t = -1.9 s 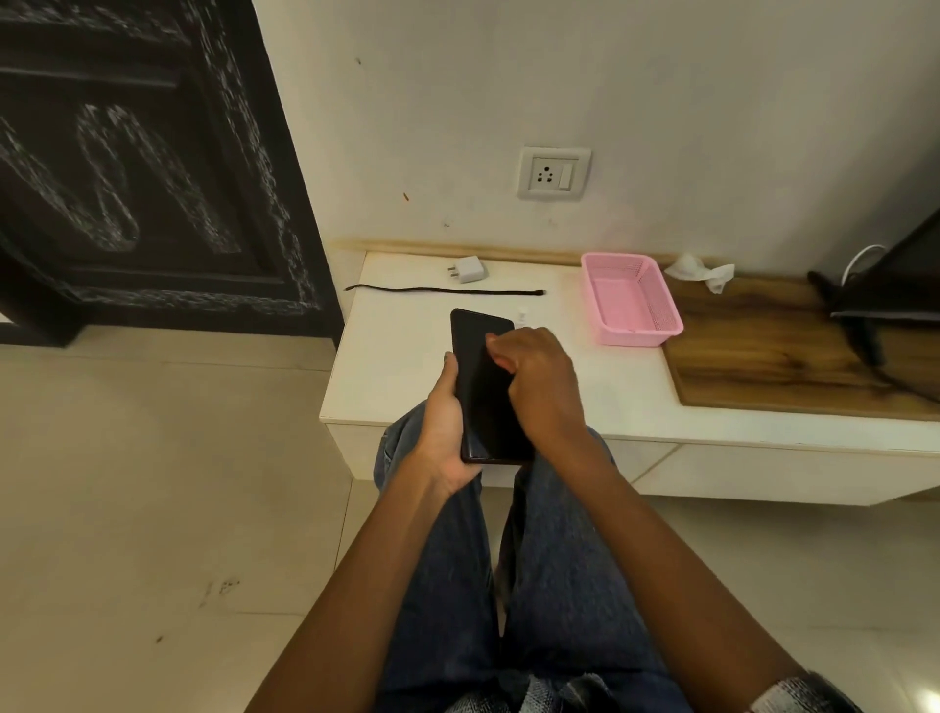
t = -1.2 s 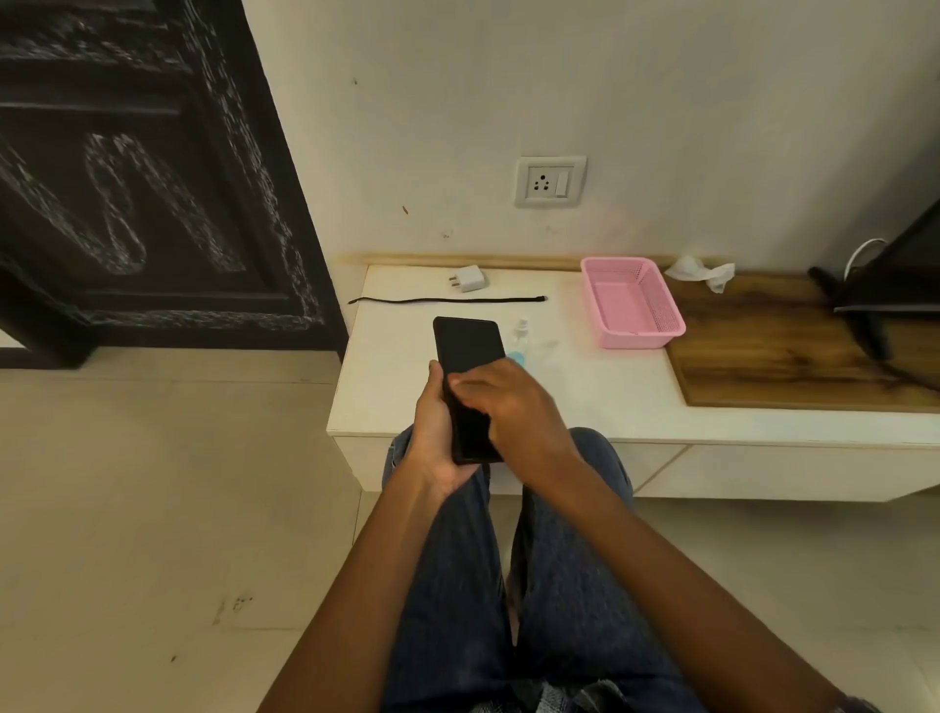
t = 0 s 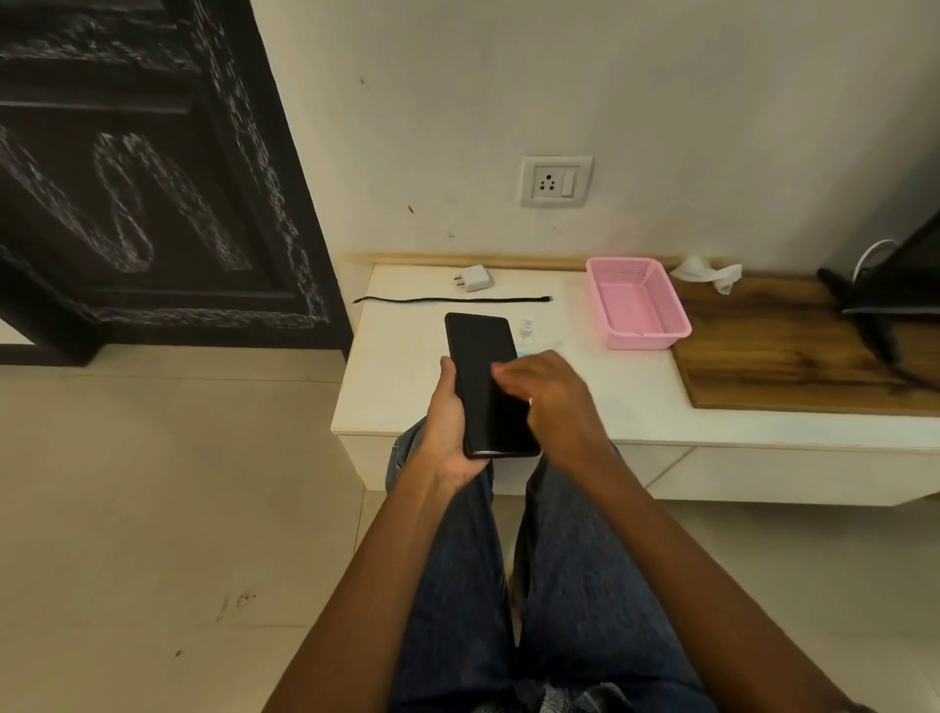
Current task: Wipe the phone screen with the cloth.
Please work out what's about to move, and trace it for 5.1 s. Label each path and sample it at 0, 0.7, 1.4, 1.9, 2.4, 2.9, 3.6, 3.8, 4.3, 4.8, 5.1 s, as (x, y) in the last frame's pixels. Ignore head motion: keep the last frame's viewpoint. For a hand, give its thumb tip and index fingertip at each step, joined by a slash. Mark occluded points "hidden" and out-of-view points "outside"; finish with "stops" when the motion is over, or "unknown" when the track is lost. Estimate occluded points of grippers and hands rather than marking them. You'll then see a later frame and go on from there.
black smartphone: (489, 384) (480, 378) (467, 371) (456, 371) (466, 392) (481, 394) (492, 393) (492, 393) (506, 399) (500, 397) (496, 413)
small orange cloth: (499, 373) (477, 401) (466, 430) (496, 418) (501, 421) (500, 406) (559, 363) (563, 354) (545, 321) (511, 333) (476, 337)
left hand: (451, 357)/(512, 367) (439, 353)/(511, 363) (427, 350)/(495, 355) (414, 352)/(478, 350) (424, 367)/(491, 371) (442, 369)/(507, 372) (452, 363)/(517, 368) (454, 363)/(519, 368) (472, 366)/(533, 374) (466, 365)/(527, 380) (477, 375)/(528, 385)
right hand: (525, 402)/(501, 378) (505, 431)/(480, 406) (493, 471)/(467, 439) (519, 444)/(501, 419) (511, 399)/(507, 371) (508, 375)/(521, 362) (581, 344)/(576, 346) (573, 344)/(572, 345) (537, 316)/(536, 308) (531, 362)/(518, 325) (492, 352)/(474, 350)

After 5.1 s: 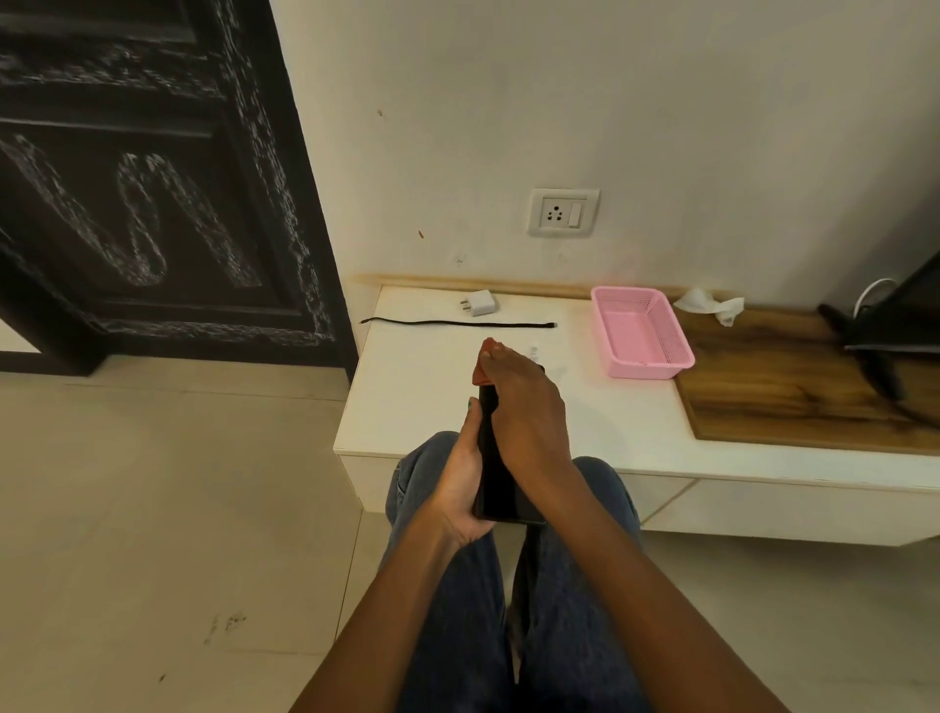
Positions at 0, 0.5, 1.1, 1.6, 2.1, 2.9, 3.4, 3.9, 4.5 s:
black smartphone: (502, 440) (512, 447) (487, 452) (494, 443) (484, 428) (485, 424) (481, 415) (479, 414) (468, 408)
small orange cloth: (485, 363) (529, 384) (477, 393) (484, 376) (475, 400) (489, 365) (493, 364) (497, 388) (490, 399)
left hand: (485, 401)/(534, 412) (478, 412)/(534, 432) (463, 411)/(519, 436) (467, 401)/(518, 425) (462, 394)/(510, 418) (450, 389)/(507, 411) (445, 382)/(504, 408) (446, 382)/(501, 408) (432, 377)/(494, 399)
right hand: (500, 379)/(482, 376) (548, 408)/(531, 404) (490, 424)/(478, 381) (497, 394)/(470, 371) (483, 422)/(464, 384) (507, 380)/(498, 372) (515, 385)/(488, 361) (514, 411)/(490, 398) (510, 421)/(486, 399)

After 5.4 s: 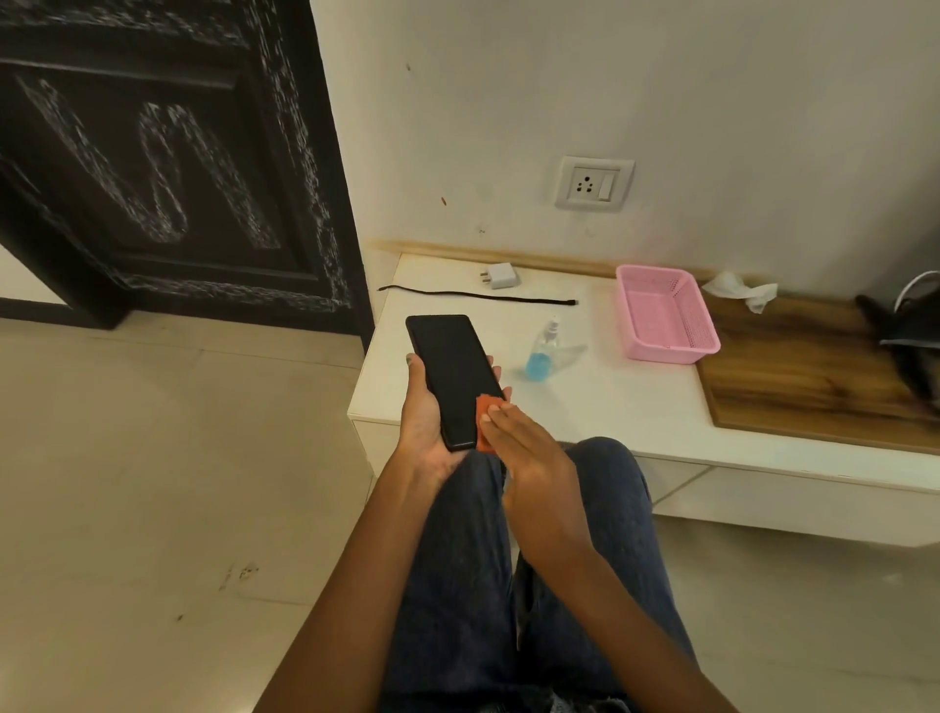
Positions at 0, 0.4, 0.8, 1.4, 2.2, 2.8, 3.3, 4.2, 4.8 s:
black smartphone: (457, 379) (459, 386) (469, 396) (460, 396) (506, 393) (466, 392) (481, 387) (503, 382) (502, 366)
small orange cloth: (489, 419) (458, 430) (451, 378) (461, 436) (499, 331) (454, 434) (502, 434) (568, 334) (562, 396)
left hand: (420, 350)/(484, 357) (422, 360)/(485, 368) (448, 366)/(493, 362) (422, 373)/(486, 377) (468, 357)/(527, 372) (426, 371)/(492, 380) (436, 368)/(507, 376) (463, 358)/(523, 375) (462, 346)/(520, 360)
right hand: (514, 468)/(491, 418) (495, 474)/(466, 428) (463, 405)/(442, 372) (503, 489)/(462, 439) (528, 369)/(499, 318) (493, 460)/(448, 423) (541, 456)/(508, 435) (569, 347)/(559, 327) (573, 394)/(554, 375)

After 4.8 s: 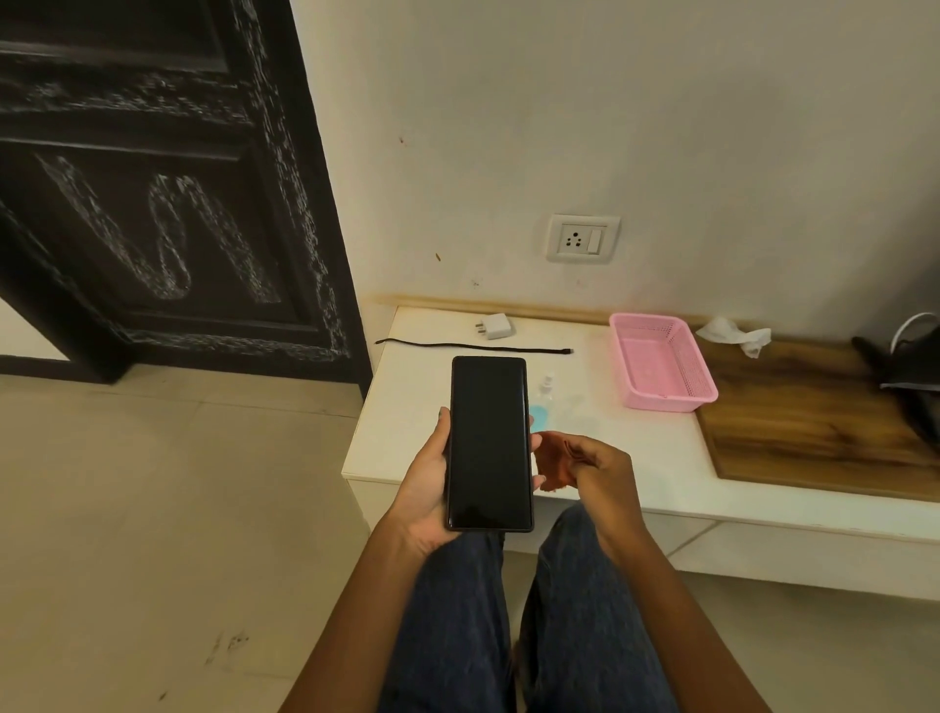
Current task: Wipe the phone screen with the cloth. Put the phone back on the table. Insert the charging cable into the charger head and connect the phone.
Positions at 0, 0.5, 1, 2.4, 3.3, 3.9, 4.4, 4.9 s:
black smartphone: (489, 442) (487, 443) (494, 427) (485, 419) stops
small orange cloth: (555, 462) (544, 471) (560, 457) (590, 453) (601, 450) stops
left hand: (452, 411)/(512, 423) (447, 411)/(502, 427) (452, 399)/(505, 410) (469, 384)/(461, 392) (464, 391)/(460, 399) (438, 393)/(423, 386) (445, 403)/(430, 383) (449, 399)/(428, 381)
right hand: (568, 455)/(548, 435) (556, 471)/(533, 445) (571, 451)/(567, 434) (601, 441)/(602, 443) (618, 454)/(628, 447) (518, 357)/(504, 352) (498, 338)/(491, 310) (484, 338)/(486, 316)

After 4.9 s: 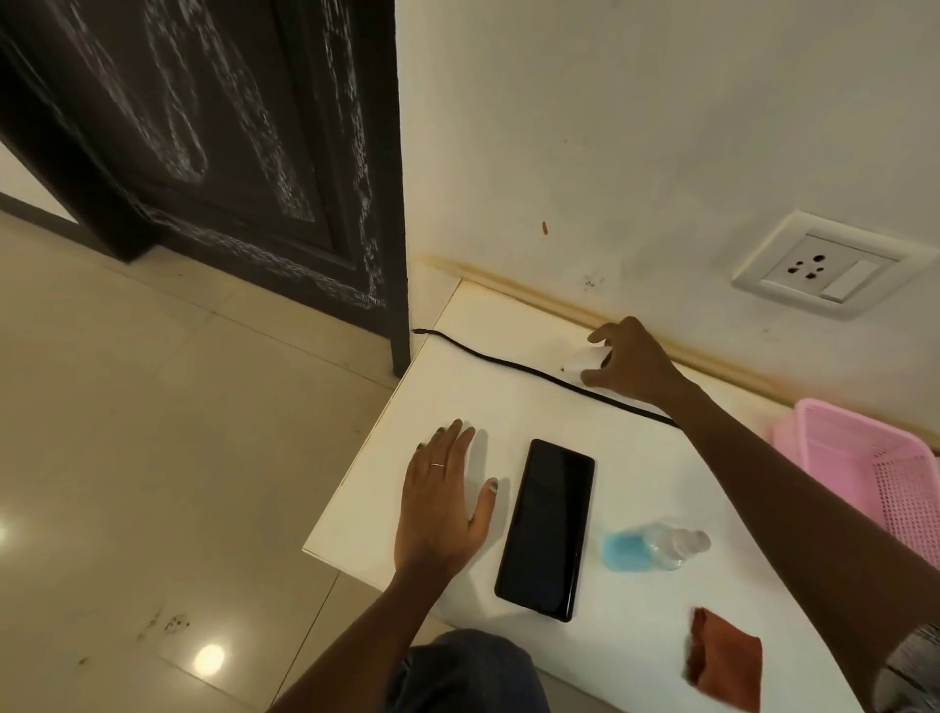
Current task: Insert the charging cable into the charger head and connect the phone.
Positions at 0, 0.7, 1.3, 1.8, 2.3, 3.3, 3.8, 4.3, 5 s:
white charger head: (590, 360) (476, 451) (477, 456) stops
black charging cable: (543, 375) (543, 375) (543, 375) (569, 394) (610, 423) (644, 454) (615, 435) (584, 412) (585, 405)
left hand: (496, 477)/(471, 428) (493, 468)/(457, 419) (488, 464)/(464, 425) (488, 467)/(465, 426) (490, 467)/(465, 427) (491, 465)/(467, 427) (486, 468)/(465, 428) (482, 470)/(459, 429) (476, 465)/(464, 419)
right hand: (578, 378)/(591, 340) (450, 467)/(468, 399) (520, 371)/(526, 349) (577, 386)/(572, 389) (583, 403)/(592, 389) (496, 421)/(492, 416) (505, 454)/(500, 448) (495, 447)/(483, 439) (462, 486)/(490, 420)

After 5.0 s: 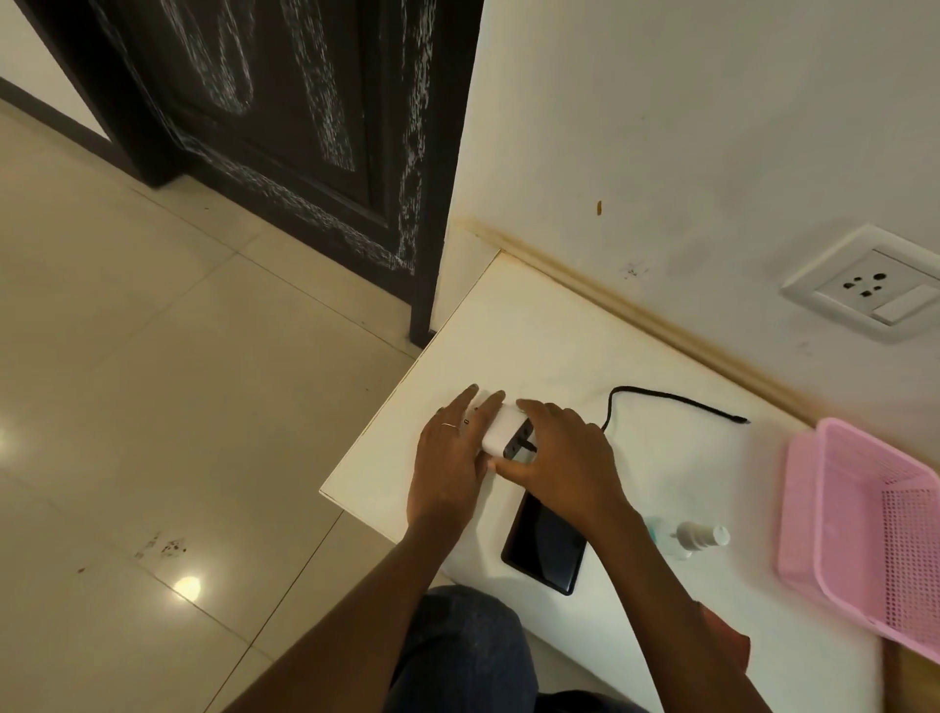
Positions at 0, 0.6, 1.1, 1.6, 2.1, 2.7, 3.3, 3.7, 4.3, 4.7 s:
white charger head: (505, 431) (674, 312) (855, 335) (853, 327) (853, 315) (861, 303) stops
black charging cable: (614, 393) (705, 354) (768, 357) (765, 351) (768, 352) (792, 361) (864, 395) outside outside (840, 644)
left hand: (497, 436)/(492, 389) (510, 438)/(468, 382) (507, 440)/(467, 387) (506, 439)/(467, 388) (505, 441)/(467, 390) (507, 438)/(467, 388) (506, 433)/(466, 387) (506, 439)/(470, 386) (493, 485)/(473, 438) (571, 533)/(563, 486)
right hand: (485, 453)/(518, 393) (645, 341)/(691, 307) (811, 336)/(860, 351) (810, 324)/(865, 346) (813, 306)/(868, 334) (817, 294)/(857, 330) (822, 376)/(870, 376) (924, 444)/(925, 460) outside (765, 677)/(787, 584)

